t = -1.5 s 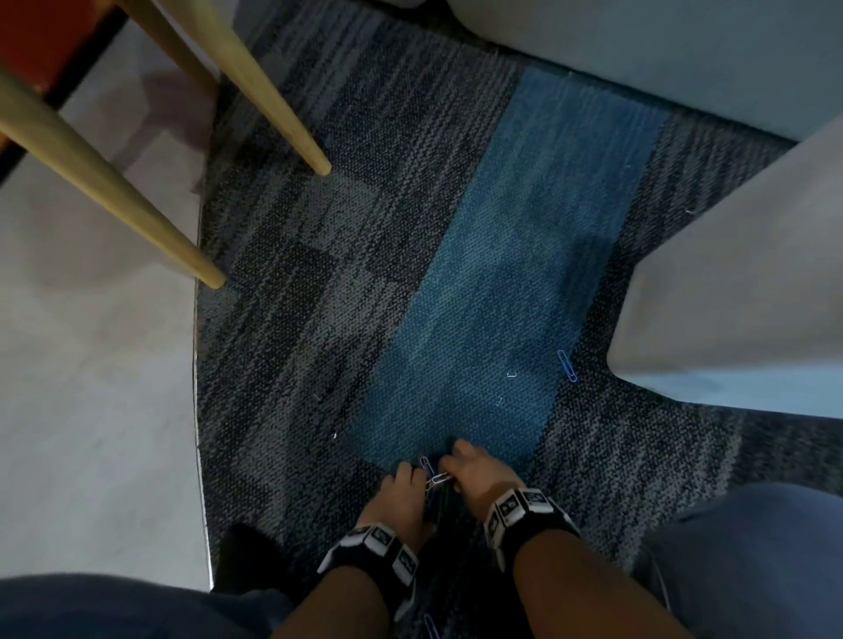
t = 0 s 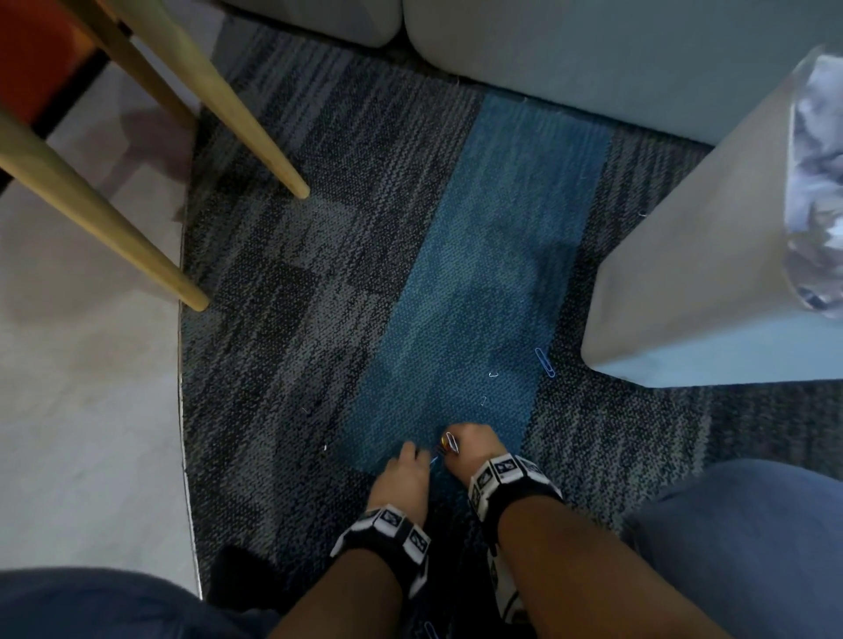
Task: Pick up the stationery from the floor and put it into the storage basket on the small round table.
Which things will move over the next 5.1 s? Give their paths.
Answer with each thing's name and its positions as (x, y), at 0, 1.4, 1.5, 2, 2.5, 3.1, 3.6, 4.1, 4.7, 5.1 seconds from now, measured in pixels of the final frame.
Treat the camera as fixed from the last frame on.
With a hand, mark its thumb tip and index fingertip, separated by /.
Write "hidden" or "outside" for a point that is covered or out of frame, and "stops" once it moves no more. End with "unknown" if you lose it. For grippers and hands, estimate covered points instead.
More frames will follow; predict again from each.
bunch of blue, green and purple paper clips: (433, 460) outside outside hidden hidden hidden hidden hidden hidden hidden
bunch of orange, yellow and white paper clips: (450, 443) outside outside hidden outside hidden hidden hidden hidden hidden
left hand: (415, 481)/(421, 451) outside outside unknown
right hand: (450, 443)/(449, 442) outside outside unknown

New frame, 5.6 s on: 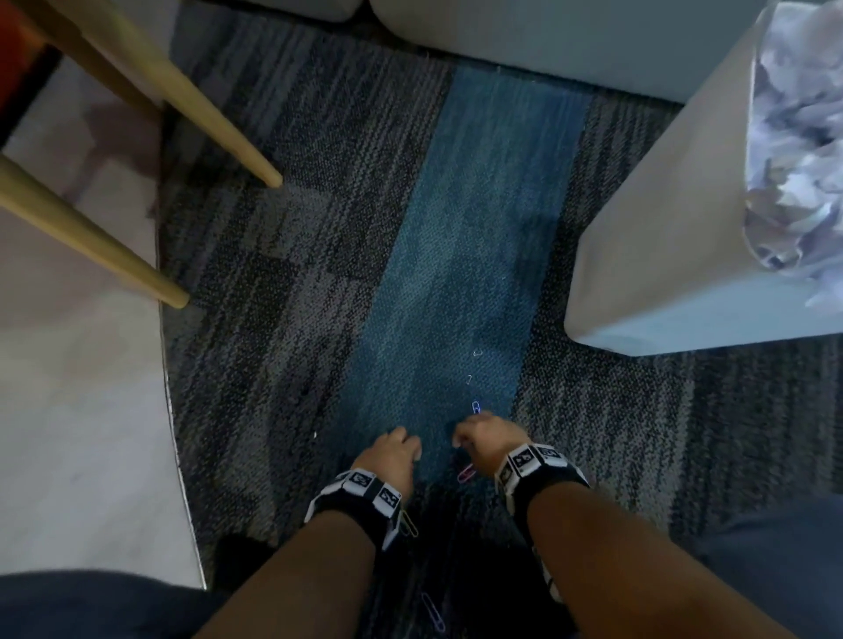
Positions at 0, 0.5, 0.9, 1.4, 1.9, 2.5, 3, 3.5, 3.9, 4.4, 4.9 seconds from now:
blue paper clip: (476, 408) hidden hidden hidden (484, 444) (485, 432) (467, 447) hidden hidden hidden (412, 438)
pink paper clip: (466, 473) (466, 473) (461, 460) (459, 455) (485, 450) hidden hidden hidden hidden hidden hidden
bunch of yellow, blue and red paper clips: (408, 524) (408, 524) (415, 519) (440, 473) (463, 430) (470, 431) (439, 438) (390, 439) (365, 496) hidden hidden
left hand: (405, 469)/(415, 456) (383, 517)/(411, 467) (411, 527)/(425, 486) (406, 509)/(422, 493) (455, 434)/(455, 425) (451, 444)/(458, 427) (420, 438)/(429, 434) (385, 437)/(391, 434) (358, 502)/(367, 488) (388, 508)/(380, 497) (375, 497)/(379, 509)
right hand: (473, 446)/(454, 434) (459, 495)/(453, 415) (461, 460)/(453, 421) (481, 436)/(468, 427) (474, 467)/(489, 432) (491, 433)/(486, 417) (475, 446)/(466, 440) (429, 609)/(407, 609) (420, 572)/(429, 564) (414, 473)/(405, 470) (419, 431)/(407, 431)

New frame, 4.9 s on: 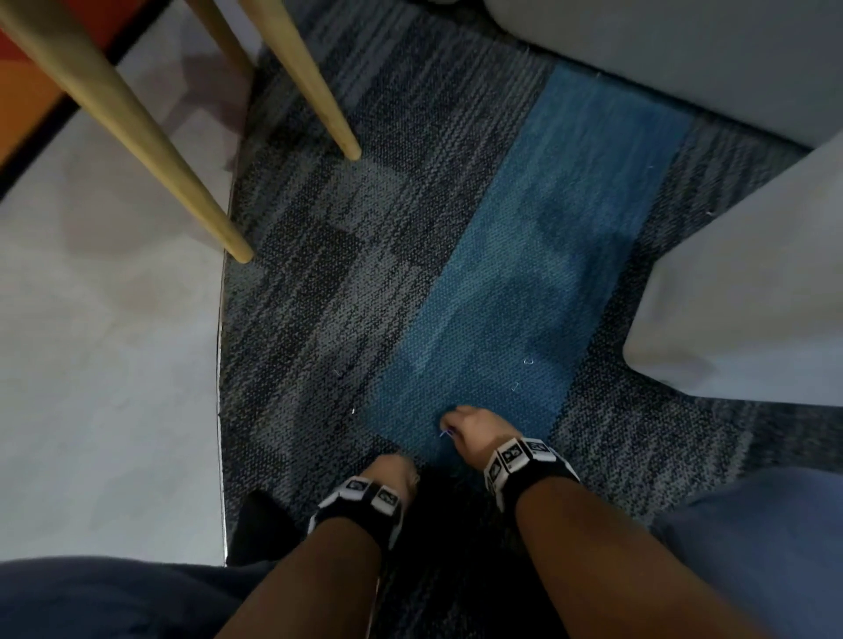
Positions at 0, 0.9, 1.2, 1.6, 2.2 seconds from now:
blue paper clip: (448, 432) (426, 302) (413, 203) hidden hidden
pink paper clip: hidden (430, 321) (416, 234) hidden hidden
bunch of yellow, blue and red paper clips: hidden (380, 302) (334, 179) hidden hidden
blue paper clip: hidden (426, 302) (410, 197) hidden hidden
left hand: (403, 483)/(405, 495) (379, 297)/(371, 295) (335, 168)/(322, 161) unknown
right hand: (457, 427)/(443, 424) (435, 310)/(425, 298) (425, 213)/(406, 197) unknown

